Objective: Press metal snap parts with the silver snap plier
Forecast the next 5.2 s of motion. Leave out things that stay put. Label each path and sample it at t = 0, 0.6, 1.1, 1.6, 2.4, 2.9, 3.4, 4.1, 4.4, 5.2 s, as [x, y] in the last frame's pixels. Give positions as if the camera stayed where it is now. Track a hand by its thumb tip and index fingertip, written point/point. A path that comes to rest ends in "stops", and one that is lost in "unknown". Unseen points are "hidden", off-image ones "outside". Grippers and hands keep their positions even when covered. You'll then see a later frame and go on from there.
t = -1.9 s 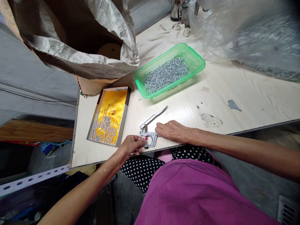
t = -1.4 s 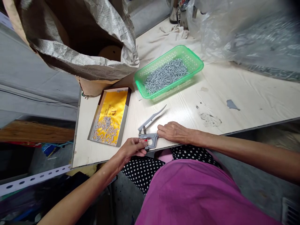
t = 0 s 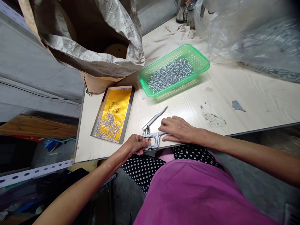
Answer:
silver snap plier: [155, 133] [156, 132] [156, 131] [162, 129] [162, 126] [150, 127] [154, 128] [152, 124] [152, 128] [154, 125]
left hand: [154, 143]/[147, 147] [155, 143]/[147, 147] [152, 141]/[146, 146] [164, 136]/[163, 121] [164, 133]/[162, 122] [177, 144]/[173, 132] [170, 141]/[172, 132] [156, 131]/[160, 123] [116, 125]/[120, 123] [145, 131]/[145, 133]
right hand: [162, 138]/[161, 129] [164, 134]/[157, 116] [164, 134]/[159, 122] [167, 135]/[161, 119] [165, 130]/[165, 119] [154, 119]/[154, 119] [145, 141]/[146, 142] [143, 81]/[141, 79] [159, 122]/[154, 116] [160, 128]/[160, 127]

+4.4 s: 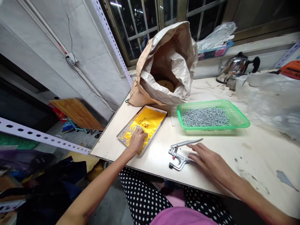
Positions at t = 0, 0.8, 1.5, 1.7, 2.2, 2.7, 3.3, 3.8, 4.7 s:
silver snap plier: [182, 155] [181, 153] [182, 152] [182, 153] [181, 157] [182, 159] [189, 161] [187, 157] [178, 152]
left hand: [145, 136]/[148, 136] [172, 154]/[170, 156] [175, 158]/[172, 160] [174, 159]/[172, 161] [175, 166]/[171, 168] [172, 163]/[168, 168] [192, 172]/[192, 153] [190, 159]/[187, 156] [172, 159]/[166, 160]
right hand: [192, 152]/[186, 144] [186, 159]/[186, 158] [187, 159]/[186, 157] [188, 160]/[187, 156] [194, 170]/[188, 143] [195, 168]/[187, 150] [197, 172]/[194, 153] [194, 156]/[195, 157] [192, 163]/[188, 153]

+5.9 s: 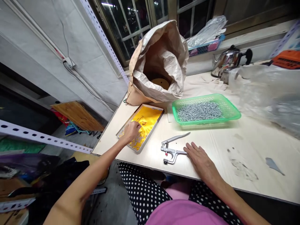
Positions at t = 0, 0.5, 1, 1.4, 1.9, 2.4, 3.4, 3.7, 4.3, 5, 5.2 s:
silver snap plier: [173, 149] [173, 149] [173, 149] [173, 149] [173, 149] [174, 148] [174, 152] [175, 153] [175, 152] [182, 152] [181, 152]
left hand: [140, 125]/[140, 128] [139, 128]/[139, 128] [139, 129]/[139, 130] [139, 130]/[139, 131] [154, 139]/[155, 140] [169, 153]/[165, 157] [170, 164]/[168, 166] [173, 165]/[167, 166] [168, 160]/[166, 164] [184, 158]/[183, 148] [184, 155]/[181, 151]
right hand: [192, 156]/[184, 149] [191, 156]/[184, 149] [191, 156]/[184, 149] [191, 155]/[183, 148] [188, 155]/[182, 147] [185, 153]/[181, 150] [183, 158]/[183, 154] [184, 160]/[179, 139] [183, 156]/[185, 148] [190, 155]/[187, 149] [187, 151]/[185, 151]

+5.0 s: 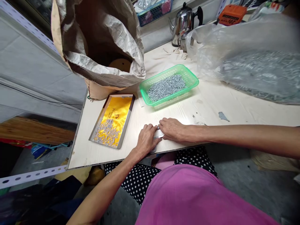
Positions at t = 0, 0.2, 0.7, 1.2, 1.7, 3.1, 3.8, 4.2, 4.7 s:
silver snap plier: [158, 133] [157, 133] [151, 127] [146, 130] [148, 130] [149, 132] [151, 131] [150, 132] [150, 137]
left hand: [160, 138]/[158, 129] [159, 136]/[157, 132] [161, 136]/[160, 126] [163, 139]/[165, 133] [160, 140]/[166, 134] [126, 131]/[127, 131] [146, 140]/[142, 144] [149, 143]/[142, 146] [150, 149]/[143, 153]
right hand: [164, 134]/[161, 129] [162, 131]/[160, 131] [159, 129]/[159, 120] [146, 126]/[147, 127] [130, 141]/[133, 142] [157, 135]/[157, 137] [159, 134]/[159, 135] [159, 135]/[158, 135] [158, 141]/[152, 125]

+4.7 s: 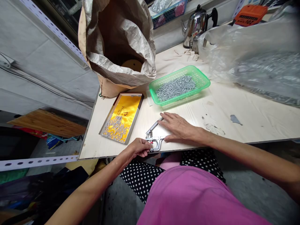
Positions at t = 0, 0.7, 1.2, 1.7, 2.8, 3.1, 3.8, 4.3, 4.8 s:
silver snap plier: [157, 136] [157, 137] [163, 134] [162, 134] [153, 134] [156, 132] [154, 133] [156, 131] [157, 130]
left hand: [157, 146]/[150, 150] [152, 144]/[149, 150] [166, 140]/[163, 125] [166, 134]/[161, 131] [180, 149]/[175, 134] [181, 151]/[174, 136] [120, 124]/[121, 127] [123, 124]/[124, 127] [151, 137]/[151, 138]
right hand: [165, 140]/[159, 124] [165, 138]/[156, 126] [169, 140]/[164, 124] [165, 130]/[166, 129] [155, 128]/[155, 128] [146, 144]/[148, 143] [162, 117]/[162, 116] [165, 132]/[164, 134] [165, 133]/[164, 134]

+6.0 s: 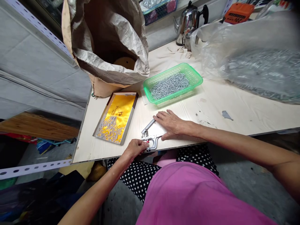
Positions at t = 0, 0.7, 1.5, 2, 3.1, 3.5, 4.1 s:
silver snap plier: [154, 133] [157, 132] [156, 129] [154, 125] [140, 132] stops
left hand: [153, 144]/[147, 149] [159, 141]/[155, 128] [159, 131]/[155, 130] [161, 137]/[157, 125] [175, 158]/[167, 140] [175, 158]/[169, 147] [117, 139]/[118, 143]
right hand: [162, 139]/[154, 119] [160, 136]/[159, 127] [163, 127]/[162, 128] [159, 124]/[156, 118] [142, 139]/[143, 141] [142, 137]/[143, 139] [151, 91]/[148, 90]

